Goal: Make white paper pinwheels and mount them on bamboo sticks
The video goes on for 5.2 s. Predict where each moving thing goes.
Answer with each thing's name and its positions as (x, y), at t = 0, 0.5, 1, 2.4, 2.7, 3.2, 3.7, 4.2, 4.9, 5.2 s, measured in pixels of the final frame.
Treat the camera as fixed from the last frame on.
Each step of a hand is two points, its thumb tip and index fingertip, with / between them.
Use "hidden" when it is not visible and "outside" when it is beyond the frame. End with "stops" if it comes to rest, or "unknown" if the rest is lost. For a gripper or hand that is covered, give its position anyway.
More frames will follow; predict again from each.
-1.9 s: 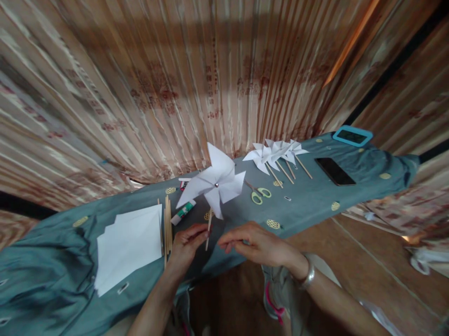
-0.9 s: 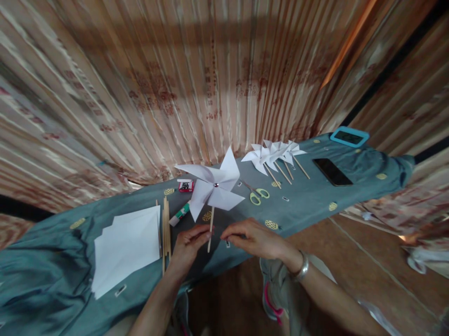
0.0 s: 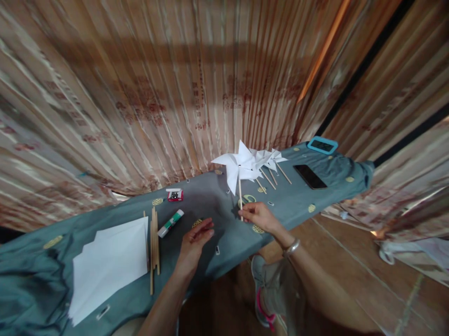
left hand: (215, 230)/(212, 220) (215, 232)/(213, 222) (217, 232)/(214, 223) (189, 247)/(193, 244) (143, 276)/(140, 254) (144, 275)/(143, 258) (142, 273)/(144, 264) (133, 274)/(135, 265) (126, 277)/(130, 268) (142, 282)/(139, 263)
right hand: (237, 212)/(241, 219) (256, 197)/(260, 200) (255, 197)/(262, 196) (204, 232)/(203, 235) (192, 234)/(189, 234) (190, 237)/(188, 238) (154, 263)/(147, 265) (142, 264)/(143, 271) (139, 260)/(141, 266) (149, 258)/(138, 261)

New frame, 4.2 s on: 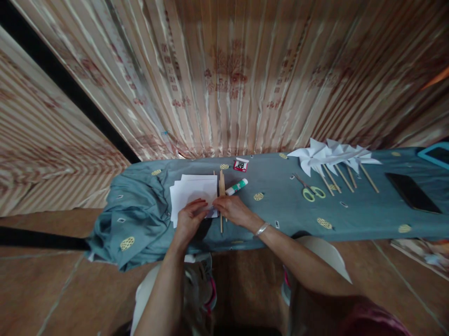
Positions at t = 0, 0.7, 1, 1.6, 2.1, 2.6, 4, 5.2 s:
square white paper sheet: (199, 191) (199, 191) (199, 191) (200, 193) (201, 193) (201, 193) (220, 189) (284, 204)
left hand: (209, 210)/(208, 204) (205, 209)/(205, 205) (211, 218)/(210, 204) (208, 209)/(210, 208) (206, 209)/(207, 206) (204, 206)/(207, 204) (211, 202)/(212, 201) (283, 225)/(284, 226)
right hand: (214, 205)/(213, 211) (214, 202)/(214, 207) (220, 203)/(212, 202) (214, 209)/(210, 212) (210, 207)/(211, 209) (211, 203)/(208, 205) (238, 197)/(232, 197) (297, 225)/(289, 221)

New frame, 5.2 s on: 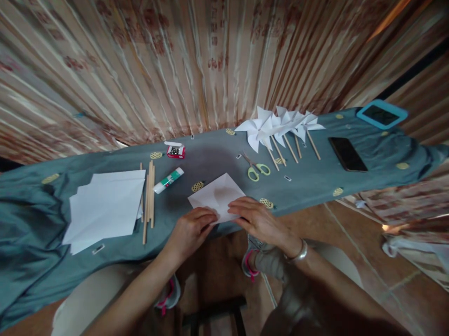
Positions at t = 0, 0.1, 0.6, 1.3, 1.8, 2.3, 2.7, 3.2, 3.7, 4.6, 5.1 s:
square white paper sheet: (218, 197) (218, 197) (214, 202) (203, 195) (200, 197) (201, 198) (202, 197) (206, 199) (206, 196) (212, 200) (222, 211)
left hand: (216, 223)/(220, 221) (213, 224)/(218, 222) (200, 220)/(207, 215) (188, 210)/(192, 193) (219, 233)/(216, 209) (218, 233)/(215, 209) (212, 233)/(211, 211) (187, 249)/(188, 227) (190, 245)/(189, 224) (209, 221)/(220, 208) (211, 212)/(217, 209)
right hand: (233, 218)/(227, 214) (240, 213)/(230, 206) (226, 225)/(221, 225) (221, 193)/(218, 182) (218, 192)/(214, 182) (213, 201)/(212, 187) (219, 201)/(218, 181) (240, 191)/(236, 175) (233, 193)/(228, 192) (227, 230)/(223, 230) (240, 217)/(228, 212)

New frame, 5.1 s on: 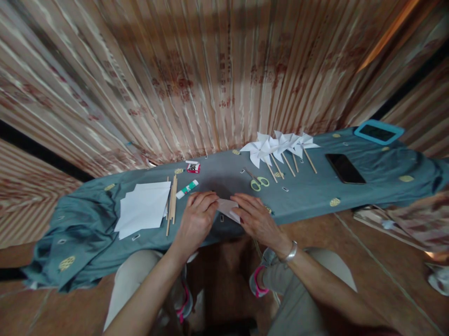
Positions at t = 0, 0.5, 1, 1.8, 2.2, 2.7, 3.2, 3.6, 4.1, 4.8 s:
square white paper sheet: (224, 207) (209, 214) (206, 209) (203, 207) stops
left hand: (216, 206)/(221, 206) (201, 234)/(214, 222) (201, 228)/(207, 224) (194, 215)/(193, 205) (214, 231)/(214, 213) stops
right hand: (239, 214)/(230, 210) (224, 228)/(216, 221) (221, 220)/(216, 219) (215, 203)/(215, 200) (215, 201)/(214, 200) (216, 200)/(214, 199) (216, 200)/(214, 198) (216, 200)/(214, 198) (214, 198)/(213, 194) (207, 208)/(200, 199)

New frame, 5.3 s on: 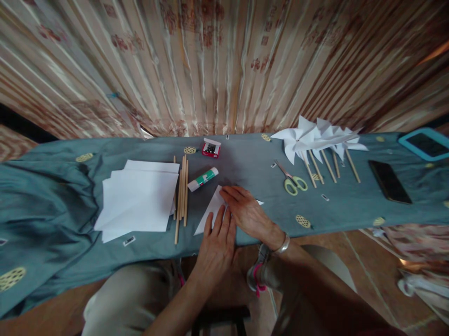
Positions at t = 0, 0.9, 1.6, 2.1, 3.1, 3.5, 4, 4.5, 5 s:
left hand: (235, 242)/(235, 217) (227, 245)/(229, 223) (221, 245)/(226, 224) (221, 242)/(229, 219) (191, 259)/(195, 239) (205, 241)/(198, 216) (208, 230)/(204, 208) (208, 229)/(210, 204) (210, 230)/(215, 208)
right hand: (228, 206)/(218, 194) (225, 208)/(217, 194) (236, 214)/(237, 190) (266, 201)/(261, 184) (248, 218)/(234, 209) (240, 211)/(237, 192) (240, 214)/(233, 197) (245, 212)/(239, 195) (251, 219)/(242, 214)

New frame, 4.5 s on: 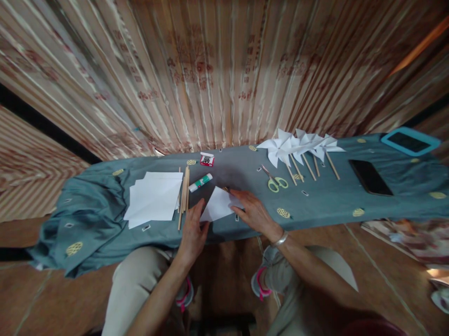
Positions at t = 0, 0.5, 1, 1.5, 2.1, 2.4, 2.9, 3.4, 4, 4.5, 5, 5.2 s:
square white paper sheet: (219, 204) (220, 204) (228, 194) (230, 198) (228, 195) (229, 184) (222, 179) (206, 172) (208, 166) (214, 166) (210, 163) (210, 164)
scissors with light green handles: (274, 180) (274, 180) (274, 180) (274, 180) (274, 180) (273, 181) (266, 182) (254, 192) (239, 207) (235, 204) stops
left hand: (205, 220)/(204, 199) (206, 221)/(209, 203) (212, 207)/(221, 204) (209, 205)/(222, 197) (216, 195)/(216, 192) (214, 190)/(212, 183) (210, 185)/(205, 180) (196, 180)/(192, 175) (199, 173)/(197, 170) (203, 175)/(201, 170) (200, 173)/(198, 169) (201, 173)/(197, 170)
right hand: (233, 205)/(227, 192) (235, 208)/(229, 206) (241, 208)/(236, 208) (235, 209)/(231, 200) (244, 197)/(242, 193) (280, 184)/(278, 182) (269, 188)/(270, 185) (257, 199)/(255, 189) (239, 213)/(230, 206) (233, 212)/(226, 207) stops

